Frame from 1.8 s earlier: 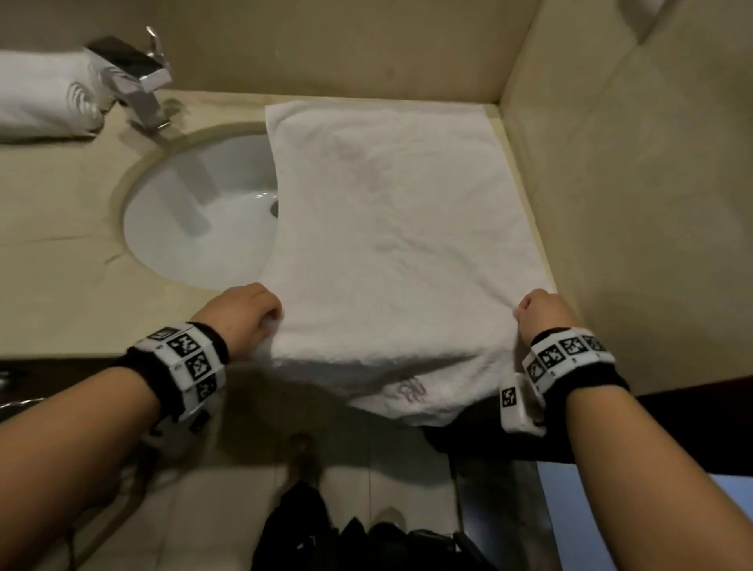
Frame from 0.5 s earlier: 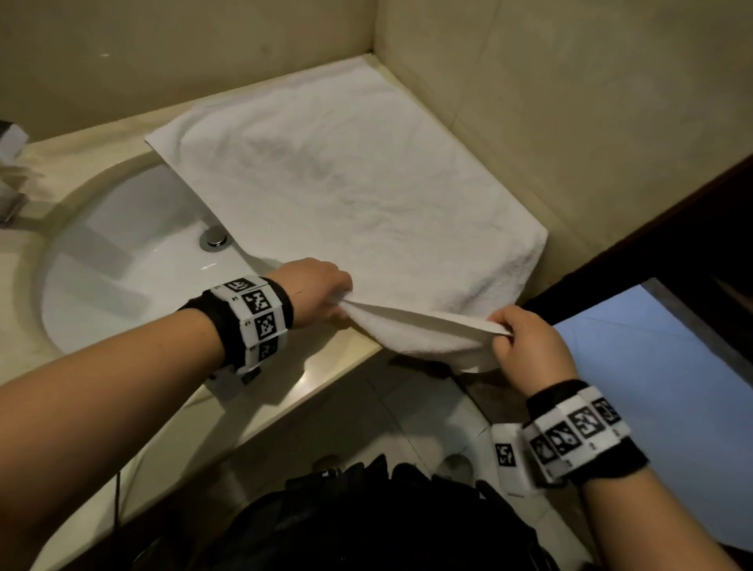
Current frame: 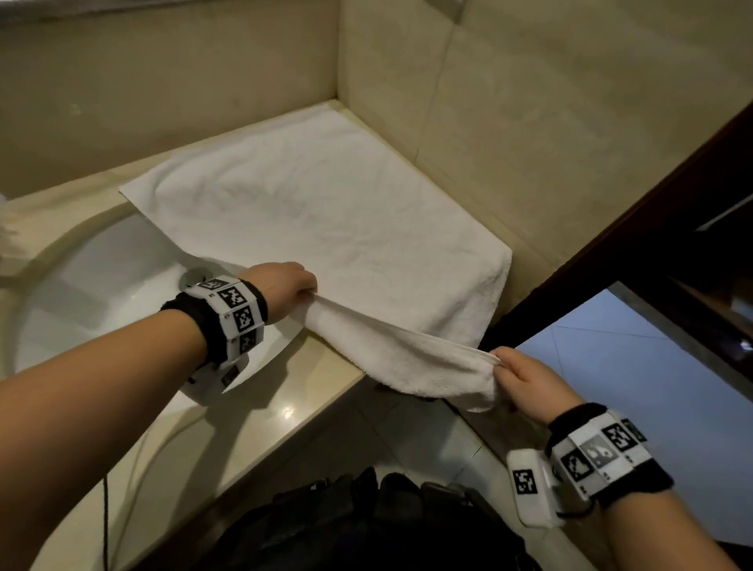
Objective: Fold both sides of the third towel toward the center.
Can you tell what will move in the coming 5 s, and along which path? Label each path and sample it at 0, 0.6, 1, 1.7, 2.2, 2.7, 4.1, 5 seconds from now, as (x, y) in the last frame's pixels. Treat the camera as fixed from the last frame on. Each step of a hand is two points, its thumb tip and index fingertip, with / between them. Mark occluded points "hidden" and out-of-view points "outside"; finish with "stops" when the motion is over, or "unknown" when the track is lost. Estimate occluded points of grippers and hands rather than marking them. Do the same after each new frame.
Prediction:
white towel: (341, 241) (401, 217) (363, 202) (325, 152) (348, 184) (337, 187) (348, 190) (342, 201)
left hand: (307, 289)/(312, 292) (414, 184)/(412, 188) (343, 196)/(347, 189) (170, 144)/(186, 140) (254, 140)/(241, 150) (246, 126)/(245, 133) (279, 155)/(272, 157) (279, 175)/(274, 180)
right hand: (488, 364)/(477, 368) (565, 284)/(557, 275) (440, 210)/(433, 203) (261, 162)/(265, 166) (367, 146)/(374, 150) (338, 117)/(349, 126) (363, 137)/(373, 138) (360, 163)/(356, 154)

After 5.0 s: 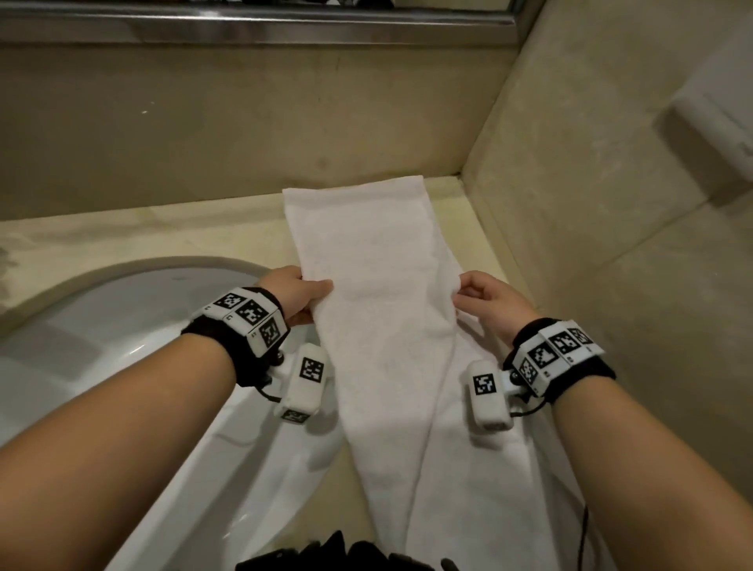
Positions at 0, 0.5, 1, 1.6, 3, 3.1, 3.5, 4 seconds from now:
white towel: (400, 347) (417, 362) (403, 338) (396, 321) (431, 392) (438, 398) (443, 411) (432, 448)
left hand: (333, 282)/(326, 282) (329, 292)/(324, 307) (321, 264)/(312, 278) (303, 211)/(301, 220) (362, 351)/(362, 351) (369, 366)/(368, 365) (390, 428)/(391, 428) (381, 484)/(377, 482)
right hand: (447, 301)/(446, 291) (480, 314)/(491, 329) (450, 263)/(467, 267) (438, 211)/(448, 226) (489, 352)/(489, 347) (497, 350)/(506, 356) (541, 407)/(519, 391) (520, 407)/(513, 425)

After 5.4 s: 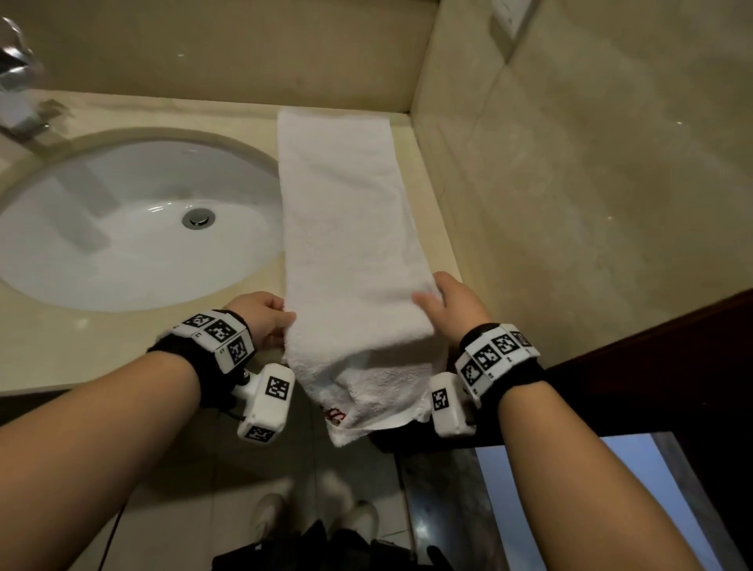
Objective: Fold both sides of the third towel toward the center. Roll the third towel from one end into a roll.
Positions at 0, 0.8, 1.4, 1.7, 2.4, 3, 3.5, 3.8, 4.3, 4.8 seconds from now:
white towel: (356, 271) (355, 272) (350, 269) (340, 269) (350, 290) (354, 301) (350, 309) (356, 299) stops
left hand: (292, 320)/(288, 314) (295, 312)/(288, 310) (266, 346)/(267, 346) (310, 437)/(303, 406) (302, 457)/(304, 446) (311, 470)/(312, 467) (293, 485)/(279, 447) (330, 447)/(329, 453) (336, 454)/(345, 444) (326, 441)/(326, 428)
right hand: (416, 288)/(421, 285) (445, 319)/(445, 331) (403, 350)/(404, 343) (313, 412)/(314, 408) (308, 393)/(299, 385) (327, 431)/(347, 446) (332, 432)/(348, 439) (337, 451)/(349, 447) (360, 467)/(358, 462) (403, 402)/(421, 378)

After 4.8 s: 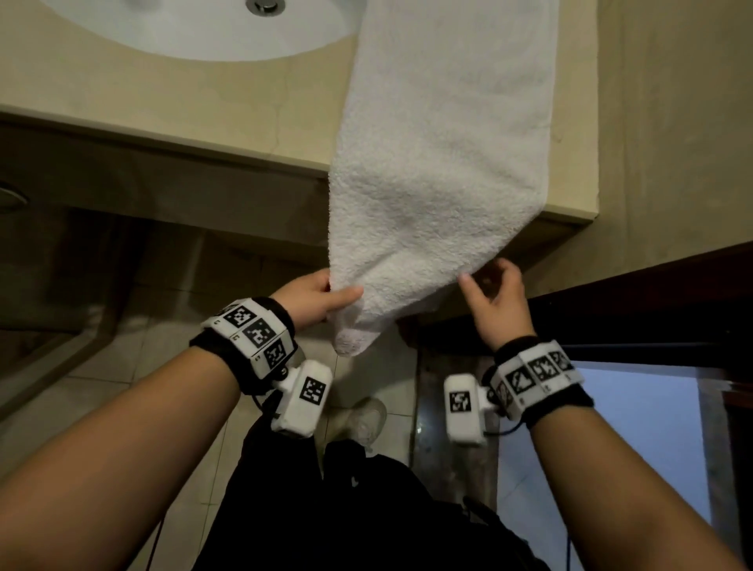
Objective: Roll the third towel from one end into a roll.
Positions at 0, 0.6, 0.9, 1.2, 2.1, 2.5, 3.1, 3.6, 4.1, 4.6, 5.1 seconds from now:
white towel: (445, 130) (444, 123) (444, 119) (447, 100) (461, 13) (462, 14) (461, 18) outside outside outside outside
left hand: (362, 287)/(364, 278) (342, 235)/(343, 221) (345, 224)/(354, 224) (343, 227)/(339, 234) outside outside outside outside outside outside (417, 80)/(430, 84)
right hand: (460, 275)/(489, 258) (498, 236)/(513, 232) (498, 227)/(492, 225) (509, 229)/(519, 224) outside outside outside outside outside outside (522, 14)/(509, 20)

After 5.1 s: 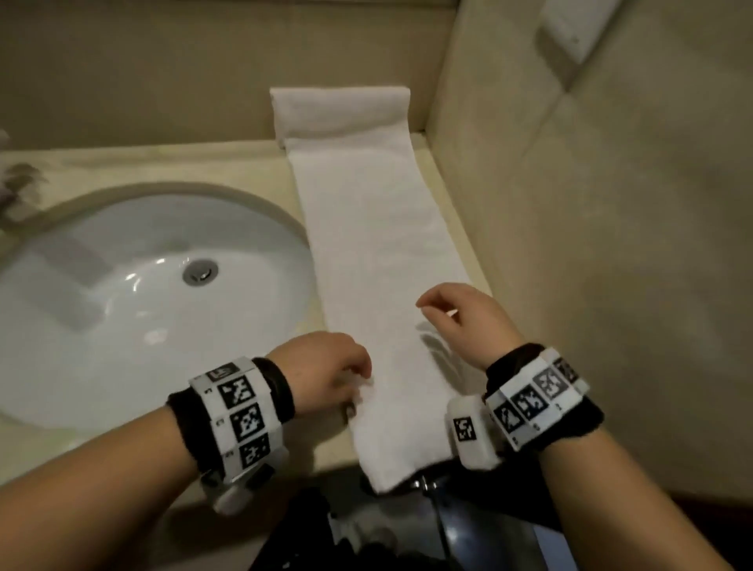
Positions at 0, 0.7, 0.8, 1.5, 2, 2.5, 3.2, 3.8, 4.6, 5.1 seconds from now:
white towel: (382, 265) (390, 284) (382, 281) (368, 280) (364, 268) (358, 253) (353, 238) (349, 235) (348, 261) (348, 267)
left hand: (363, 380)/(372, 366) (343, 435)/(355, 423) (318, 430)/(331, 426) (317, 424)/(330, 401) (315, 406)/(322, 388) (308, 347)/(315, 336) (318, 323)/(310, 322) (321, 318)/(329, 301) (336, 367)/(333, 306) (334, 364)/(325, 305)
right hand: (424, 308)/(415, 306) (442, 471)/(417, 424) (462, 467)/(431, 425) (456, 407)/(450, 403) (447, 385)/(440, 379) (402, 397)/(401, 362) (389, 359)/(386, 331) (381, 341)/(378, 315) (377, 331)/(381, 325) (371, 325)/(382, 322)

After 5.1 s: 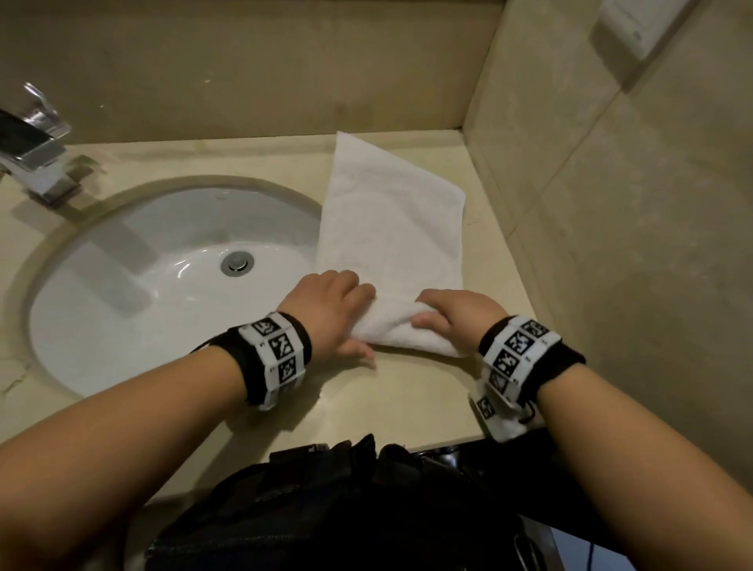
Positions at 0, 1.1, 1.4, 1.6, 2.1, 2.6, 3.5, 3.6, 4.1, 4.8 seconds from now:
white towel: (391, 259) (396, 308) (381, 335) (388, 340) (423, 366) (418, 339) (421, 316) (421, 301) (417, 277) (399, 269)
left hand: (376, 352)/(366, 295) (381, 389)/(372, 319) (379, 378)/(364, 349) (373, 402)/(359, 330) (424, 407)/(406, 359) (396, 370)/(398, 325) (383, 337)/(402, 270) (387, 315)/(393, 264) (363, 303)/(387, 241) (341, 295)/(360, 232)
right hand: (411, 317)/(421, 314) (407, 349)/(414, 340) (413, 384)/(409, 328) (405, 369)/(411, 341) (452, 427)/(450, 355) (445, 371)/(454, 316) (434, 323)/(444, 277) (439, 316)/(462, 257) (450, 273)/(470, 236) (443, 290)/(442, 241)

